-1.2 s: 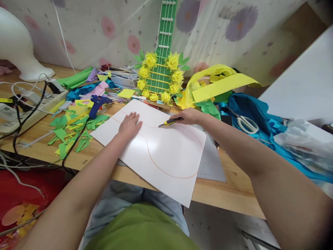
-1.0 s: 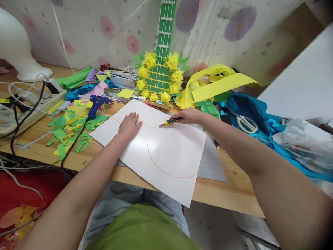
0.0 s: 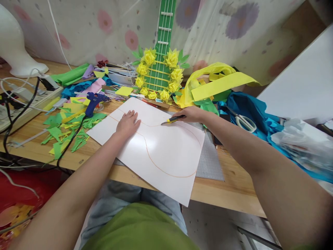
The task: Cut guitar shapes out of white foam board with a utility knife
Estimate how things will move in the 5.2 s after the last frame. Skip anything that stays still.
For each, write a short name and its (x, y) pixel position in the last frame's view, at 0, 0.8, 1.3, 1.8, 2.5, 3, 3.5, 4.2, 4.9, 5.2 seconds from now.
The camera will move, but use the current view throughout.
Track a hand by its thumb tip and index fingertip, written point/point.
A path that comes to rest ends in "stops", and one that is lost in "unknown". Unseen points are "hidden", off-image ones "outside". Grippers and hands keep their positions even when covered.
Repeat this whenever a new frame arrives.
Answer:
white foam board with guitar outline: (152, 146) (152, 146) (152, 145) (151, 145) (151, 144) (150, 144) (146, 144) (138, 141) stops
yellow and black utility knife: (177, 119) (180, 118) (182, 118) (185, 119) (189, 121) (191, 123) (187, 120) (178, 118) (182, 119) (183, 120)
right hand: (179, 120)/(172, 117) (182, 119)/(176, 117) (184, 119)/(178, 116) (187, 120)/(181, 117) (190, 124)/(185, 119) (192, 126)/(186, 122) (188, 122)/(183, 118) (178, 120)/(173, 117) (182, 122)/(178, 119) (183, 123)/(179, 120)

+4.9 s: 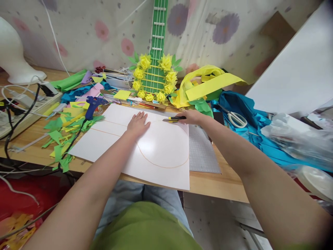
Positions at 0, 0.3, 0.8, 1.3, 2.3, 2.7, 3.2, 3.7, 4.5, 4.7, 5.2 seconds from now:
yellow and black utility knife: (178, 119) (180, 119) (182, 121) (185, 121) (188, 123) (187, 119) (181, 116) (183, 117) (185, 119) (186, 120) (187, 121)
right hand: (179, 121)/(175, 119) (180, 122)/(176, 120) (182, 124)/(179, 122) (185, 125)/(181, 121) (188, 126)/(185, 122) (187, 122)/(184, 118) (180, 119)/(177, 115) (182, 120)/(179, 116) (185, 122)/(182, 120) (185, 124)/(183, 121) (187, 124)/(185, 123)

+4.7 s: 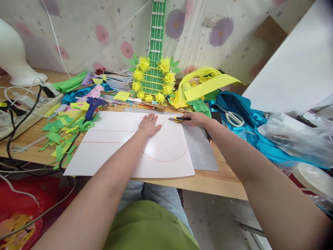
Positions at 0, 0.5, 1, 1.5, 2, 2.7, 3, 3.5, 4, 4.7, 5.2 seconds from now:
yellow and black utility knife: (185, 119) (186, 121) (187, 122) (189, 124) (192, 126) (193, 128) (193, 130) (196, 132) (199, 136) (200, 138) (207, 135)
right hand: (184, 123)/(181, 121) (186, 124)/(184, 122) (187, 125)/(185, 124) (187, 127)/(185, 125) (188, 128)/(186, 125) (189, 130)/(188, 127) (189, 131)/(188, 130) (190, 133)/(191, 133) (192, 135)/(192, 135) (193, 138)/(195, 140) (200, 134)/(199, 132)

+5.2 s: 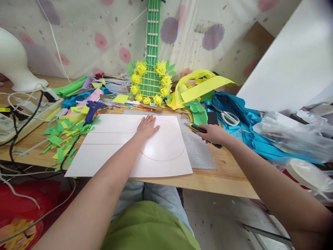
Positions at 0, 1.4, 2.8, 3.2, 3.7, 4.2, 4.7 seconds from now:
yellow and black utility knife: (201, 133) (192, 129) (192, 129) (192, 129) (190, 130) (179, 122) (163, 117)
left hand: (159, 126)/(155, 117) (147, 117)/(145, 110) (149, 118)/(146, 112) (144, 115)/(145, 111) (154, 130)/(144, 119) (156, 127)/(149, 117) (158, 127)/(150, 118)
right hand: (197, 133)/(196, 132) (159, 118)/(161, 118) (159, 120)/(162, 118) (179, 120)/(181, 119) (188, 132)/(191, 125) (176, 123)/(176, 122) (164, 121)/(163, 118)

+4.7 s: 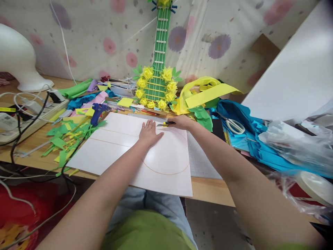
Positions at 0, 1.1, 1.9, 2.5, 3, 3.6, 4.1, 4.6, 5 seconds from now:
yellow and black utility knife: (171, 124) (168, 122) (176, 124) (181, 126) (184, 127) (189, 131) (195, 136) (200, 142) (203, 147)
right hand: (169, 126)/(168, 123) (167, 125)/(166, 123) (176, 127)/(176, 125) (179, 130)/(182, 128) (182, 132)/(186, 131) (187, 134)/(189, 133) (188, 138)/(191, 137) (190, 143)/(193, 142) (191, 146)/(196, 147)

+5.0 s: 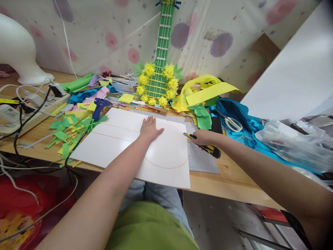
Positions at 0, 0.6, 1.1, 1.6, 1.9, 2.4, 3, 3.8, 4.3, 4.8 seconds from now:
white foam board with guitar outline: (138, 142) (137, 142) (139, 143) (140, 143) (140, 144) (140, 144) (140, 144) (146, 150) (152, 113) (149, 87)
yellow and black utility knife: (201, 143) (210, 151) (196, 135) hidden hidden hidden (197, 137) (199, 130) (220, 96) (210, 91)
left hand: (163, 129)/(155, 119) (163, 128)/(155, 119) (159, 124)/(161, 121) (172, 141)/(170, 132) (172, 141)/(170, 131) unknown
right hand: (191, 142)/(195, 143) (198, 148)/(202, 151) (187, 128)/(192, 124) (165, 118)/(169, 121) (163, 119)/(168, 121) (164, 119)/(169, 119) (183, 125)/(186, 122) (193, 127)/(194, 127) (212, 98)/(215, 101) (203, 86)/(203, 90)

